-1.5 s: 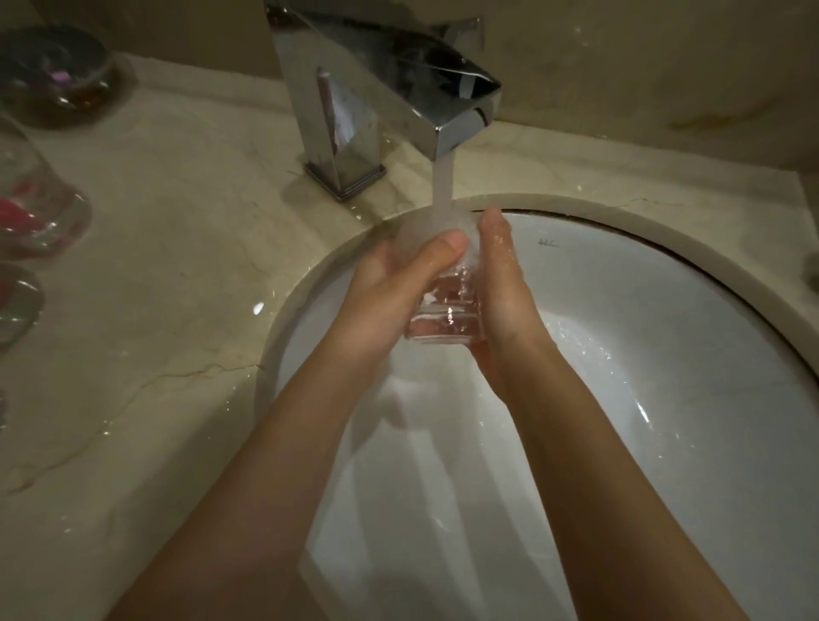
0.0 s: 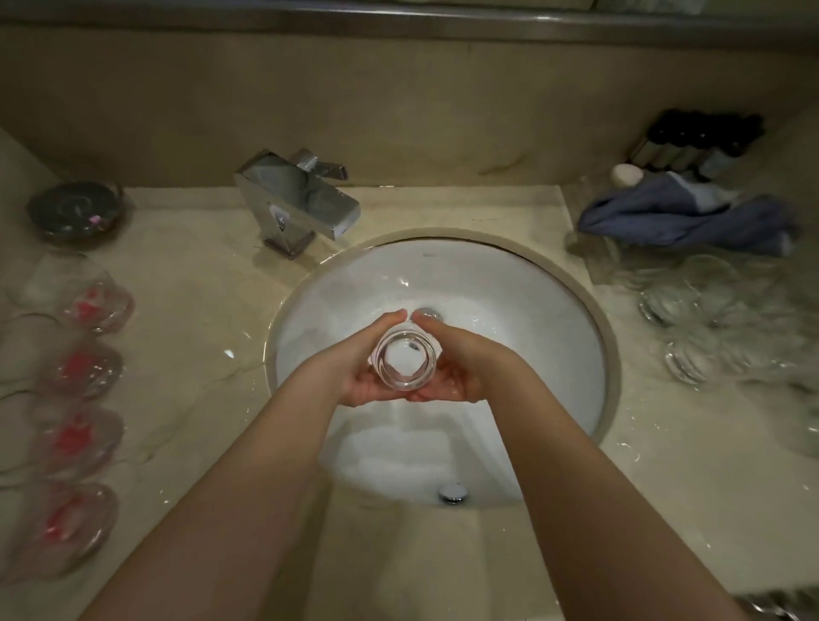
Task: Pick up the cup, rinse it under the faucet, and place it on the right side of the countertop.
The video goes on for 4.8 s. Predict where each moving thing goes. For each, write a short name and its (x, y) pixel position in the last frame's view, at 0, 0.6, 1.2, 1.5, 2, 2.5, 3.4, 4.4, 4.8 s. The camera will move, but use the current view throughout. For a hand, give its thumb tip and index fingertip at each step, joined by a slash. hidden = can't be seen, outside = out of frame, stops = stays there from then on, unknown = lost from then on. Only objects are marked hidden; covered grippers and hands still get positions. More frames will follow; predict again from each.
clear glass cup: (406, 357) (734, 454) outside outside outside outside hidden hidden hidden
clear glass cup: (58, 528) hidden hidden hidden hidden hidden hidden (2, 538) (188, 472)
left hand: (415, 312)/(418, 347) (668, 424)/(630, 359) outside outside/(806, 377) outside/(788, 392) outside/(798, 372) (176, 439)/(155, 367) (84, 548)/(54, 469) (234, 496)/(214, 409)
right hand: (401, 318)/(408, 364) (669, 421)/(656, 369) outside outside outside outside (224, 441)/(212, 373) (41, 547)/(48, 468) (215, 490)/(211, 433)

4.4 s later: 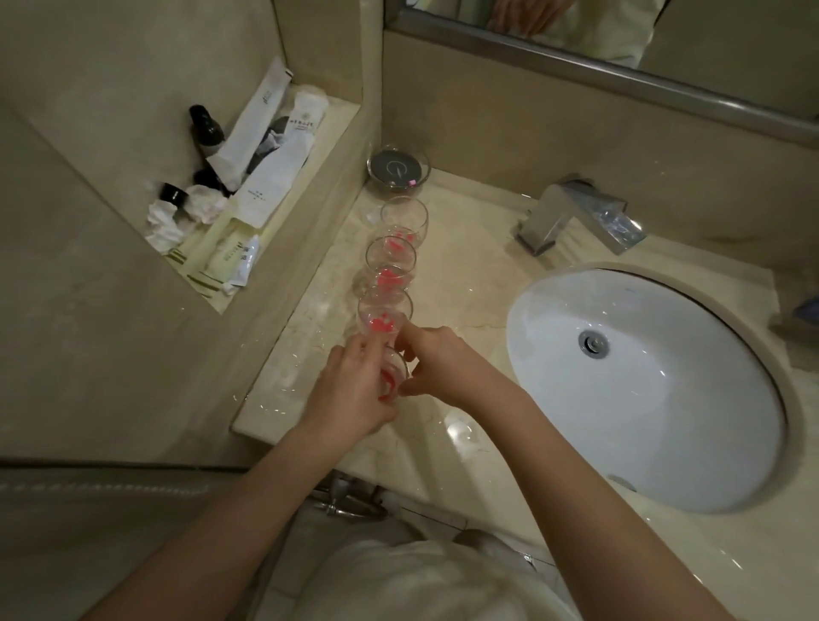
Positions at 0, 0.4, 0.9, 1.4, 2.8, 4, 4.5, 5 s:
clear glass cup: (383, 371) (495, 378) (590, 329) (572, 289) (593, 276) (606, 283) stops
left hand: (398, 401)/(387, 343) (498, 409)/(496, 344) (599, 360)/(575, 302) (589, 315)/(570, 266) (608, 304)/(597, 253) (617, 286)/(621, 281) (614, 300)/(625, 287) (621, 293)/(628, 287)
right hand: (394, 387)/(396, 340) (511, 397)/(509, 359) (611, 340)/(606, 310) (630, 238)/(621, 226) (621, 261)/(598, 273) (628, 272)/(588, 278) (634, 265)/(598, 283) (623, 268)/(606, 283)

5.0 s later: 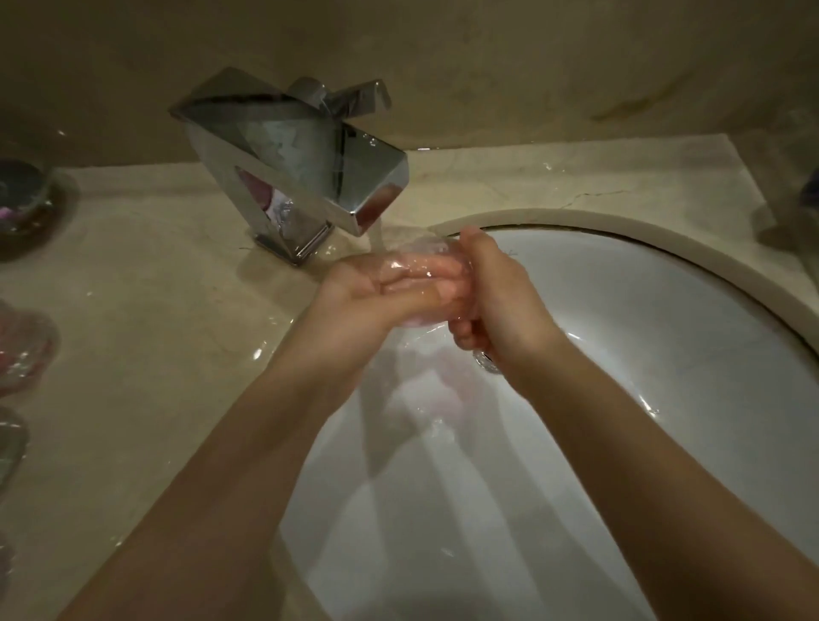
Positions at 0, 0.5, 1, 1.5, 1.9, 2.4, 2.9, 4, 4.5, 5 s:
clear glass cup: (427, 275) (433, 271) (421, 283) (423, 281) (422, 270) (423, 273) (428, 283) (442, 304) (422, 301) (428, 306)
left hand: (453, 294)/(467, 274) (463, 280)/(472, 289) (453, 282)/(463, 302) (439, 248)/(448, 265) (452, 272)/(416, 303) (432, 225)/(433, 246) (439, 228)/(425, 247) (436, 227)/(418, 291) (409, 219)/(409, 253) (406, 229)/(407, 256)
right hand: (462, 231)/(439, 271) (459, 250)/(445, 275) (454, 258)/(433, 286) (455, 244)/(443, 269) (453, 248)/(430, 285) (448, 233)/(436, 249) (453, 243)/(444, 253) (456, 280)/(431, 297) (408, 240)/(417, 277) (444, 243)/(406, 292)

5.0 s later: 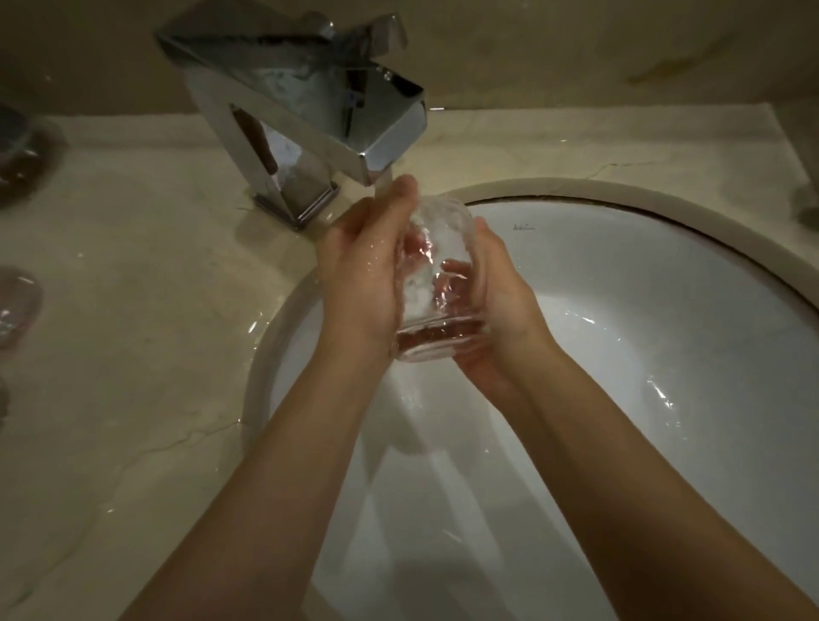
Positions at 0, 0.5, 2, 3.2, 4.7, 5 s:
clear glass cup: (438, 278) (432, 263) (429, 276) (434, 265) (438, 236) (436, 242)
left hand: (417, 192)/(418, 220) (423, 175)/(423, 192) (431, 195)/(429, 223) (436, 204)/(442, 215) (477, 242)/(422, 182) (477, 249)/(424, 194)
right hand: (458, 209)/(414, 262) (458, 178)/(396, 246) (435, 186)/(418, 252) (452, 206)/(392, 246) (453, 19)/(428, 20) outside

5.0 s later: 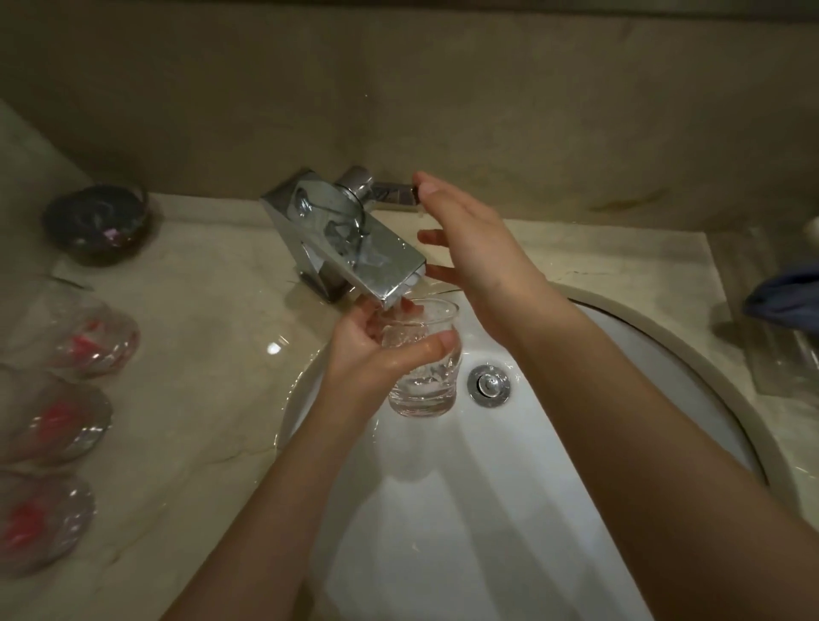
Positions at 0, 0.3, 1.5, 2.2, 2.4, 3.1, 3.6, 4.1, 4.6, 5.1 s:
clear glass cup: (421, 356) (419, 365) outside outside outside outside outside stops
clear glass cup: (36, 519) (36, 519) (36, 519) (36, 519) (36, 519) (36, 519) (36, 519) (36, 519) (47, 496) (86, 502)
left hand: (454, 347)/(424, 298) (455, 354)/(411, 301) outside outside outside outside outside/(702, 491) outside outside outside/(18, 466)
right hand: (418, 181)/(410, 167) (421, 205)/(410, 190) outside outside outside outside outside/(809, 501) (20, 574)/(30, 432) outside outside/(44, 479)

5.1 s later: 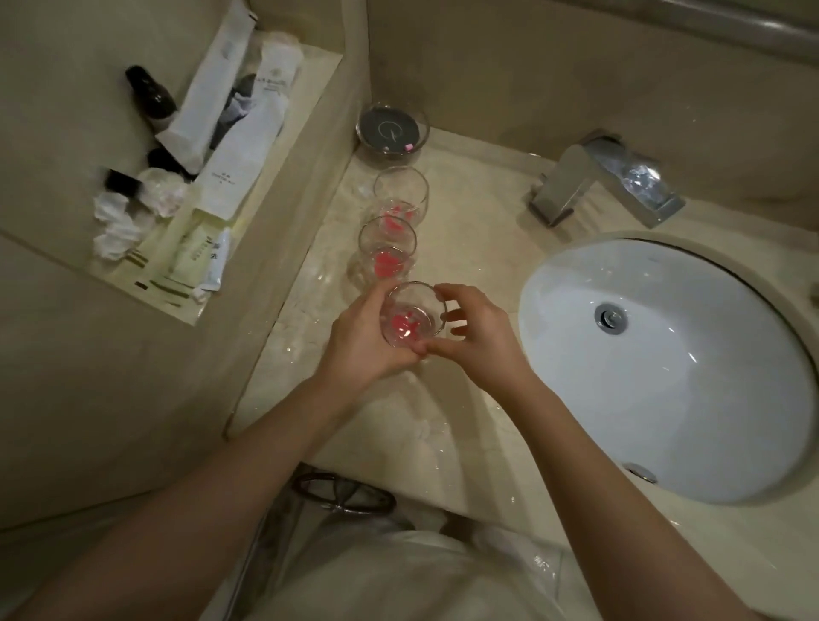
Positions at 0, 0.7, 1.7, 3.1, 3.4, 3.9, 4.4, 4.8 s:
clear glass cup: (412, 316) (626, 292) (640, 244) (664, 256) (677, 251) (653, 254) (632, 261) (613, 269)
chrome faucet lever: (639, 159) (639, 159) (621, 155) (637, 156) stops
left hand: (436, 352)/(408, 280) (636, 333)/(600, 269) (666, 274)/(621, 225) (671, 242)/(715, 228) (681, 241)/(736, 232) (664, 235)/(674, 246) (654, 242)/(633, 251) (635, 250)/(626, 262)
right hand: (412, 347)/(430, 289) (635, 309)/(644, 271) (632, 149)/(614, 149) (642, 259)/(637, 247) (665, 234)/(647, 272) (668, 236)/(661, 246) (660, 247)/(641, 255) (638, 249)/(619, 260)

